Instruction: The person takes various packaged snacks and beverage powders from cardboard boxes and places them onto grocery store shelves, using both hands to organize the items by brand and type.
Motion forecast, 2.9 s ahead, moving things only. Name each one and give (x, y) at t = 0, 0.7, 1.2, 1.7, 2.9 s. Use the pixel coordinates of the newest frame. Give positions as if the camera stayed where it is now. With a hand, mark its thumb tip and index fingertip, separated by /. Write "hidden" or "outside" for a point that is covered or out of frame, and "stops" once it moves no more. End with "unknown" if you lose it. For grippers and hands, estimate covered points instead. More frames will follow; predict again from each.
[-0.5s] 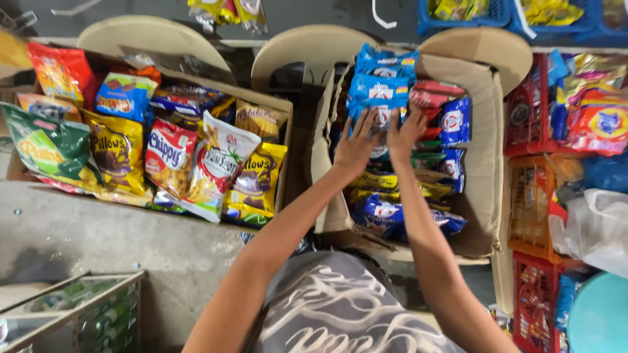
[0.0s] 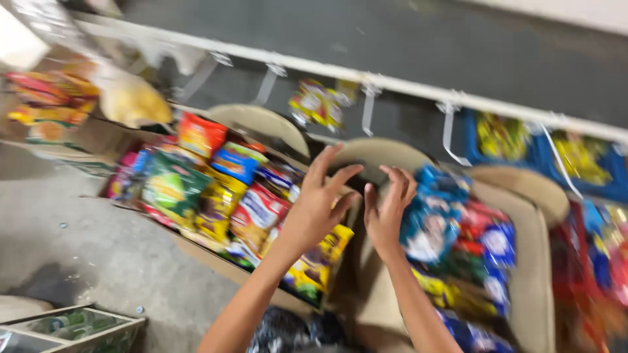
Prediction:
left hand: (353, 197)/(357, 168) outside outside outside outside
right hand: (368, 186)/(384, 169) outside outside outside outside

